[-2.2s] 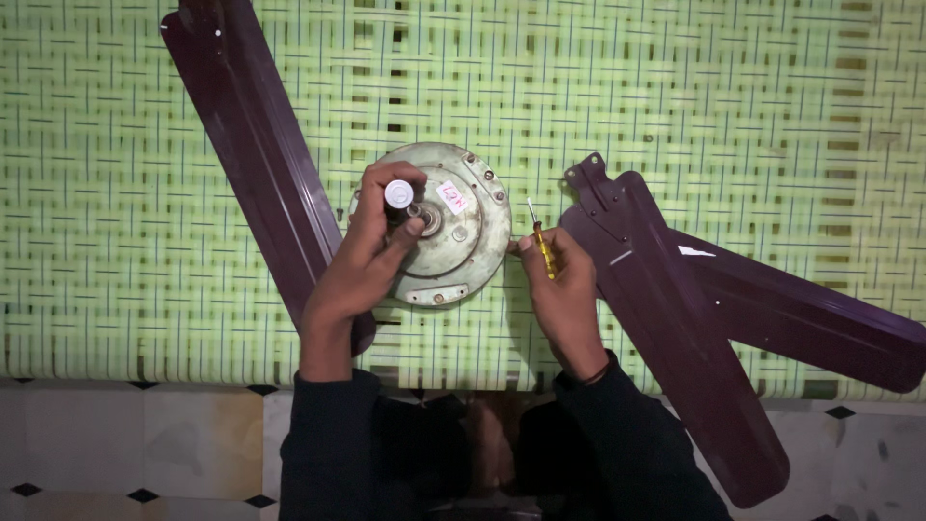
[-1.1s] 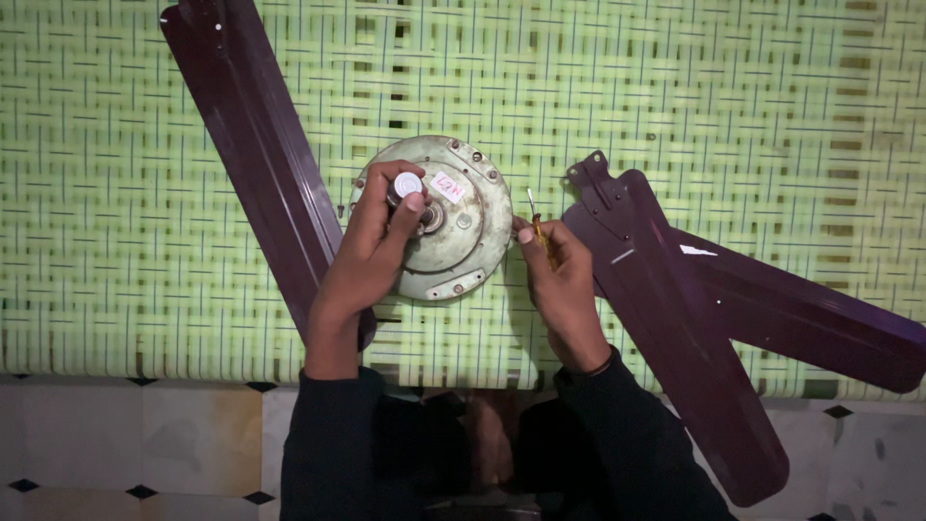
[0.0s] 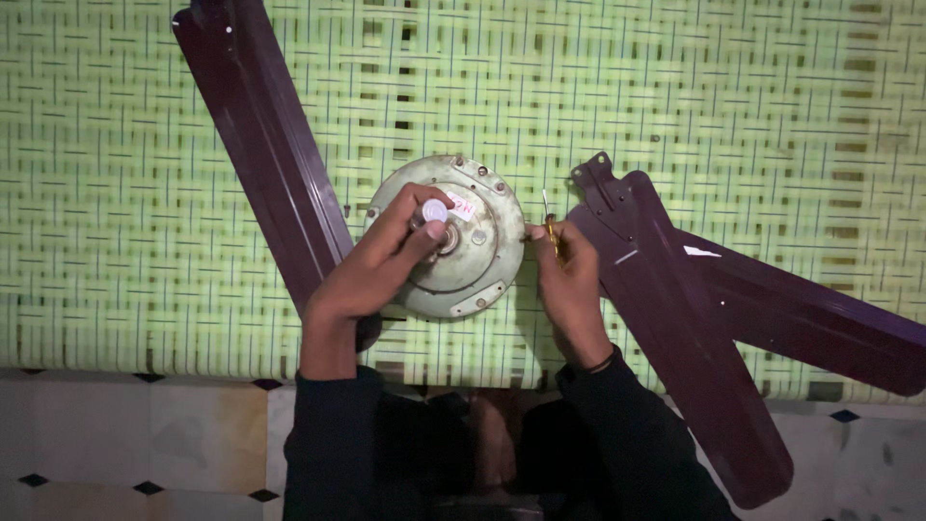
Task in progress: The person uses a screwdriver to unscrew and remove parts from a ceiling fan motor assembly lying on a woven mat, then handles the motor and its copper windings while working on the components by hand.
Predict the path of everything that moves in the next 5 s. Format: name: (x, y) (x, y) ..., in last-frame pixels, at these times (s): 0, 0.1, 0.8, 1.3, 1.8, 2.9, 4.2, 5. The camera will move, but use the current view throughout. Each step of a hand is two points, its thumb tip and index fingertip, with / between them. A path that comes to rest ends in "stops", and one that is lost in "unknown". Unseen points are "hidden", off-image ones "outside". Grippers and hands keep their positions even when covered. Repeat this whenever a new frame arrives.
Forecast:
round grey-green fan motor with capacitor: (444, 236) (444, 236) (438, 234) (431, 231) (427, 229) (410, 228) (432, 207) (441, 214)
yellow-handled screwdriver: (551, 230) (556, 230) (570, 229) (564, 236) (561, 237) (533, 249) (557, 225) (566, 215)
left hand: (443, 221)/(451, 211) (437, 214)/(444, 205) (404, 185)/(401, 156) (378, 164)/(364, 123) (368, 159)/(356, 123) (317, 143)/(348, 119) (386, 161)/(390, 128) (450, 202)/(456, 172)
right hand: (536, 225)/(525, 236) (542, 229)/(529, 241) (560, 228)/(549, 251) (556, 235)/(542, 263) (555, 237)/(539, 263) (531, 256)/(515, 282) (557, 228)/(540, 255) (560, 216)/(546, 232)

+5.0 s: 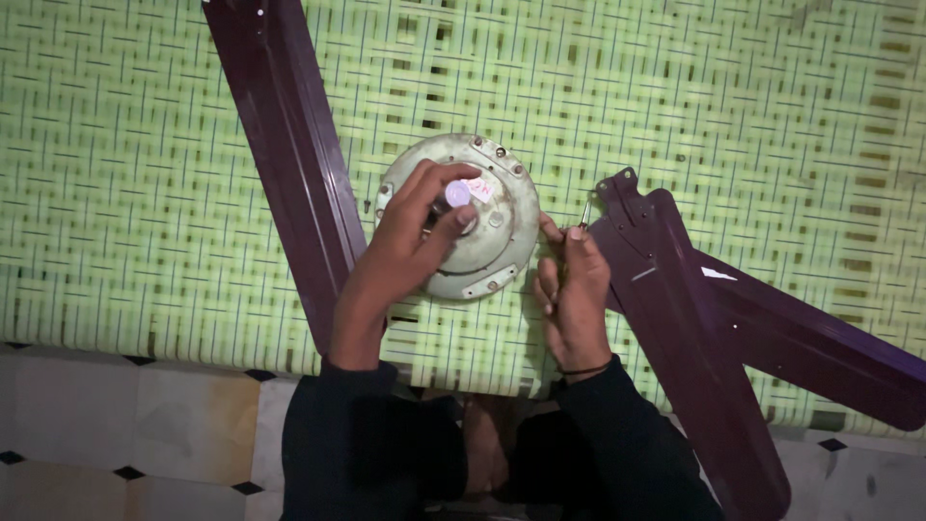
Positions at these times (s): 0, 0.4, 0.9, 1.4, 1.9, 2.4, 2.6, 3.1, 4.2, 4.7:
round grey-green fan motor with capacitor: (459, 217) (476, 241) (482, 254) (481, 255) (482, 255) (477, 257) (477, 260) (480, 285) stops
yellow-handled screwdriver: (582, 227) (598, 233) (598, 238) (592, 238) (591, 237) (584, 241) (584, 244) (574, 239) (591, 259) (587, 264)
left hand: (472, 205)/(478, 176) (505, 259)/(510, 219) (514, 265)/(522, 227) (533, 255)/(528, 214) (540, 264)/(531, 225) (533, 279)/(529, 245) (543, 282)/(537, 257) (541, 291)/(528, 280) (519, 270)/(548, 269) (526, 266)/(553, 272)
right hand: (576, 228)/(560, 243) (589, 232)/(558, 238) (588, 233)/(566, 242) (582, 232)/(562, 238) (581, 231)/(560, 238) (571, 231)/(570, 239) (566, 237)/(570, 243) (560, 236)/(568, 251) (574, 246)/(569, 257) (570, 266)/(562, 273)

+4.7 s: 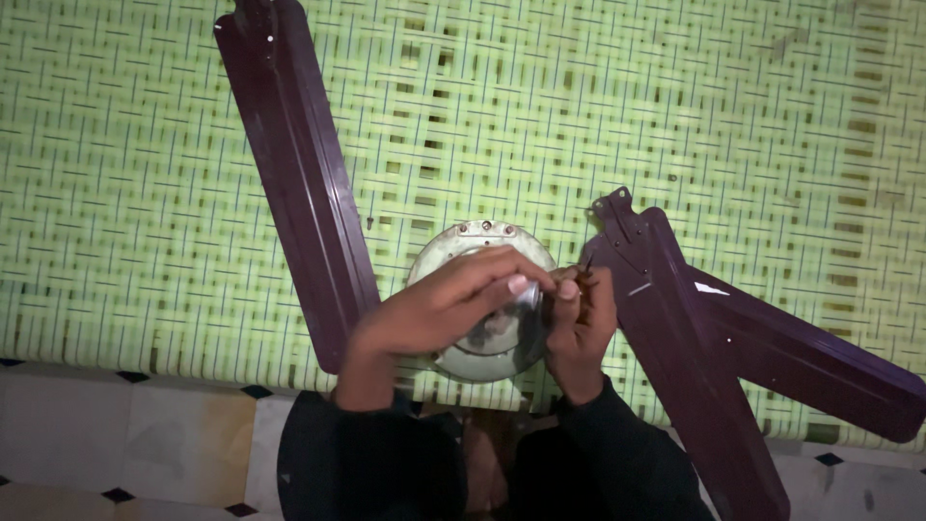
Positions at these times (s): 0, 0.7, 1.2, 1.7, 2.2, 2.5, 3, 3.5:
round grey-green fan motor with capacitor: (482, 301) (482, 300) (481, 301) (479, 302) (478, 300) (469, 295) (460, 290) (462, 289)
yellow-handled screwdriver: (584, 279) (592, 272) (568, 268) (569, 268) (583, 294) (539, 317) (540, 297) (537, 271)
left hand: (526, 282)/(552, 287) (540, 262)/(535, 263) (512, 319)/(521, 266) (497, 342)/(520, 274) (475, 341)/(508, 275) (462, 339)/(491, 265) (455, 332)/(487, 266) (482, 352)/(504, 240)
right hand: (568, 282)/(560, 288) (573, 273)/(562, 278) (550, 269)/(549, 276) (551, 266)/(550, 275) (558, 285)/(562, 282) (512, 311)/(525, 306) (520, 289)/(523, 284) (520, 279)/(514, 276)

